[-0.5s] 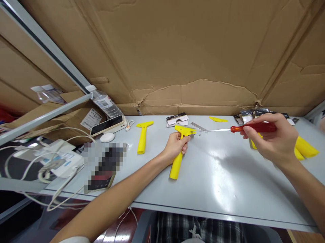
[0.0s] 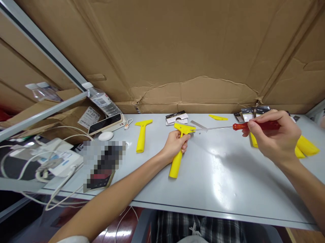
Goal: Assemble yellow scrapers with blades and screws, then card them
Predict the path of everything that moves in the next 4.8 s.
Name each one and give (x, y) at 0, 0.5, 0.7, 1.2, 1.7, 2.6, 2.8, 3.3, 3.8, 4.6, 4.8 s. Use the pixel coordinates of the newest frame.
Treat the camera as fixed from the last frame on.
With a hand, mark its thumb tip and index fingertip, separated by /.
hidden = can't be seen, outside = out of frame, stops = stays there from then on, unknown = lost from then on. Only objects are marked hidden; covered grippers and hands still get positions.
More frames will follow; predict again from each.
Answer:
right hand: (248, 127)/(259, 124) (241, 132)/(249, 125) (243, 132)/(251, 128) (254, 124)/(264, 125) (250, 127)/(260, 126) (249, 125)/(260, 125) (248, 127)/(259, 125) (244, 131)/(256, 122) (245, 130)/(256, 120) (243, 130)/(256, 119) (245, 128)/(255, 120)

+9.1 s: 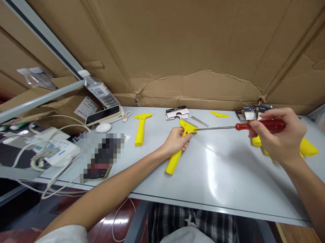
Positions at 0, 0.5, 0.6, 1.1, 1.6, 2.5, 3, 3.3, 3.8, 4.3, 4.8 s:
left hand: (193, 136)/(189, 137) (192, 136)/(189, 137) (193, 136)/(189, 138) (192, 136)/(190, 137) (192, 134)/(189, 136) (194, 136)/(189, 137) (193, 137)/(189, 137) (193, 136)/(189, 137) (192, 134)/(188, 137) (192, 135)/(189, 136) (191, 129)/(184, 131)
right hand: (250, 125)/(261, 118) (252, 123)/(260, 120) (254, 123)/(258, 121) (249, 131)/(252, 125) (247, 128)/(257, 116) (246, 130)/(257, 122) (244, 132)/(256, 121) (245, 131)/(255, 123) (244, 132)/(256, 121) (243, 130)/(251, 122) (241, 129)/(239, 125)

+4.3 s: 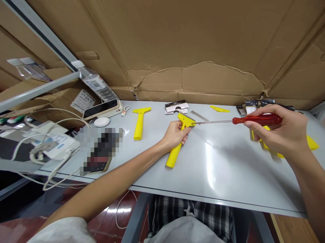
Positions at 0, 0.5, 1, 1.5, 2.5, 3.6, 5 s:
red-handled screwdriver: (237, 121) (237, 118) (222, 119) (207, 118) stops
left hand: (192, 129)/(189, 130) (190, 123)/(183, 125) (191, 124)/(185, 127) (191, 125)/(186, 128) (182, 118)/(186, 124) (194, 128)/(193, 128) (192, 127)/(193, 128)
right hand: (244, 124)/(252, 116) (242, 124)/(240, 120) (232, 127)/(229, 120) (216, 129)/(216, 125) (204, 125)/(203, 127) (210, 127)/(206, 126) (211, 127)/(209, 126)

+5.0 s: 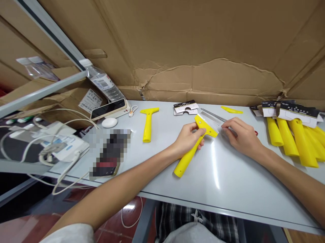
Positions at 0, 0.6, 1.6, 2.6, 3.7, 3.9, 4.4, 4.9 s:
left hand: (205, 129)/(206, 131) (207, 132)/(208, 133) (210, 135)/(210, 135) (210, 135)/(210, 135) (206, 128)/(204, 129) stops
right hand: (226, 130)/(224, 128) (223, 131)/(220, 130) (216, 137)/(214, 137) (217, 138)/(214, 136) (219, 141)/(210, 131) stops

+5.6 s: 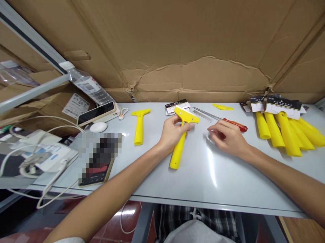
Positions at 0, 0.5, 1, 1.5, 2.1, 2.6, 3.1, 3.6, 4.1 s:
yellow plastic scraper: (180, 138) (180, 141) (183, 145) (183, 146) (184, 146) (183, 140) (188, 138) (184, 132) (189, 136)
left hand: (195, 125)/(190, 120) (194, 130)/(196, 126) (200, 134)/(200, 130) (201, 134)/(200, 131) (199, 133)/(200, 129) (201, 131)/(200, 127) (198, 138)/(201, 116) (197, 122)/(197, 109) (198, 123)/(197, 112)
right hand: (213, 133)/(208, 131) (211, 135)/(207, 133) (209, 139)/(199, 129) (209, 139)/(200, 131) (208, 140)/(199, 132) (209, 133)/(205, 123) (209, 128)/(205, 127) (213, 123)/(205, 123) (215, 123)/(215, 118)

